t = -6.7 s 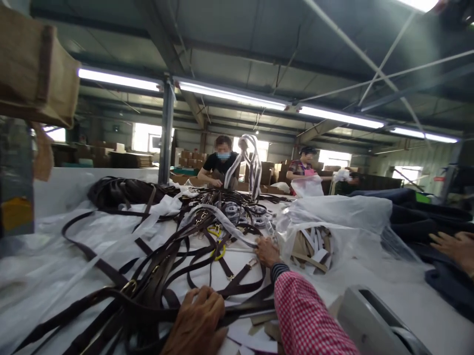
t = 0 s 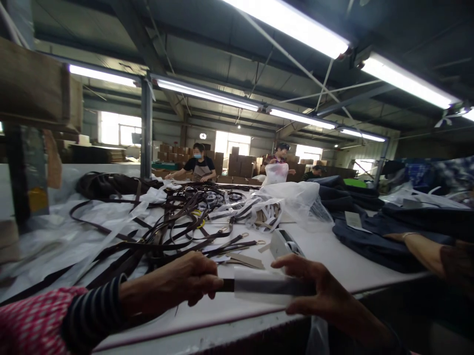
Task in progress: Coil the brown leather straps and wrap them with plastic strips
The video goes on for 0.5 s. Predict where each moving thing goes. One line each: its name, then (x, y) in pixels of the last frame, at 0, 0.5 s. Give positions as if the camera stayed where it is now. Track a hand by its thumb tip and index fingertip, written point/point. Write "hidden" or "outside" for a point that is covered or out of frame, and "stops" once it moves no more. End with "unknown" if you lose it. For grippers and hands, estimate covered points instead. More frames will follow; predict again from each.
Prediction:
brown leather strap in plastic sleeve: (259, 286) (255, 274)
left hand: (226, 281)/(210, 300) (237, 328)/(243, 343)
right hand: (286, 307)/(274, 269) (282, 248)/(272, 239)

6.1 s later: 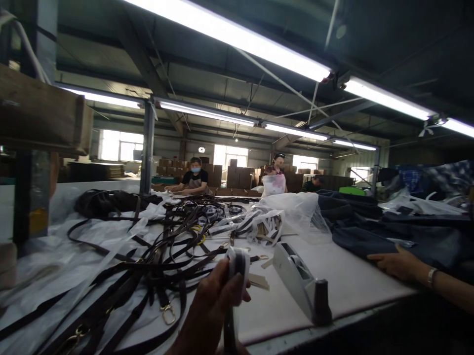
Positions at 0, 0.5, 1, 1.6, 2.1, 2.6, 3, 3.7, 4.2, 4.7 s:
brown leather strap in plastic sleeve: (237, 270) (235, 295) (232, 327) (216, 305) (213, 307) (224, 318) (215, 330) (211, 311) (218, 301) (215, 303)
right hand: (384, 244)/(358, 267) outside/(246, 346) (254, 314)/(240, 311) (222, 316)/(227, 287) (218, 307)/(216, 307) (233, 320)/(230, 309) (229, 331)/(218, 317) (219, 322)/(211, 313) (236, 279)/(233, 264) (221, 319)/(223, 312)

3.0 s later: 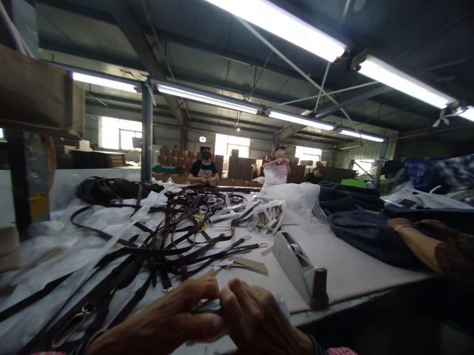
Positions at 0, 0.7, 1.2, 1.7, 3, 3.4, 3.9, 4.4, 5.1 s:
brown leather strap in plastic sleeve: (215, 314) (212, 294) (218, 285) (215, 287) (222, 252) (216, 252) (218, 250) (220, 258) (228, 265)
tan cardboard strip: hidden hidden hidden hidden (243, 262) (243, 261) (270, 221) (231, 263) (239, 283)
left hand: (222, 330)/(232, 320) (208, 312)/(222, 295) (213, 301)/(210, 305) (206, 298)/(213, 297) (223, 241)/(222, 252) (213, 242)/(216, 247) (213, 244)/(218, 249) (218, 247)/(220, 251) (228, 257)/(225, 269)
right hand: (229, 314)/(218, 301) (219, 304)/(211, 296) (236, 265)/(234, 251) (221, 301)/(223, 295) (249, 265)/(252, 269) (254, 263)/(252, 267) (263, 228)/(264, 233) (244, 271)/(239, 275) (245, 286)/(234, 282)

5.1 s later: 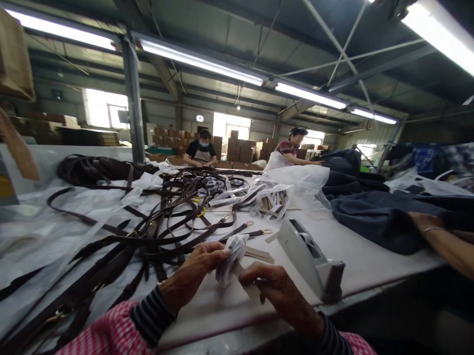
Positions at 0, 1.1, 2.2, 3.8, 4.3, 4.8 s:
brown leather strap in plastic sleeve: (232, 259) (248, 308) (242, 289) (246, 275) (244, 266) (239, 262)
left hand: (233, 250)/(228, 262) (247, 289)/(250, 292) (244, 302)/(253, 293) (240, 284)/(238, 286) (238, 280)/(239, 280) (233, 273)/(236, 275)
right hand: (253, 284)/(239, 280) (242, 305)/(243, 300) (247, 287)/(245, 296) (302, 309)/(289, 289) (342, 254)/(335, 267) (333, 254)/(340, 263)

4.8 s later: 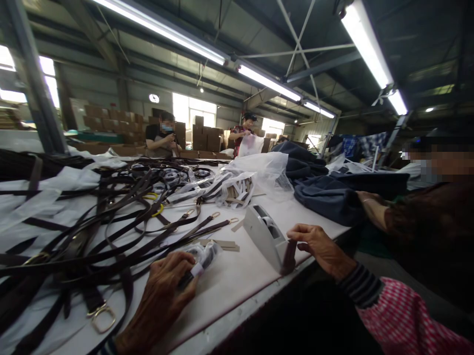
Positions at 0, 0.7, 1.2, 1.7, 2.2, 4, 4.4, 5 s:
brown leather strap in plastic sleeve: (201, 259) (194, 258) (190, 260) (194, 258) (196, 257) hidden hidden hidden
piece of clear tape: (284, 242) (279, 277) (190, 267) (192, 266) hidden hidden hidden hidden
left hand: (194, 273)/(197, 274) (193, 268)/(193, 275) (188, 272)/(190, 274) (191, 273)/(190, 280) (193, 274)/(190, 289) unknown
right hand: (289, 233)/(294, 239) (285, 278)/(292, 290) (190, 266)/(201, 279) (192, 265)/(205, 281) (198, 260)/(208, 278) outside (160, 341)/(145, 347) (180, 204)/(178, 197)

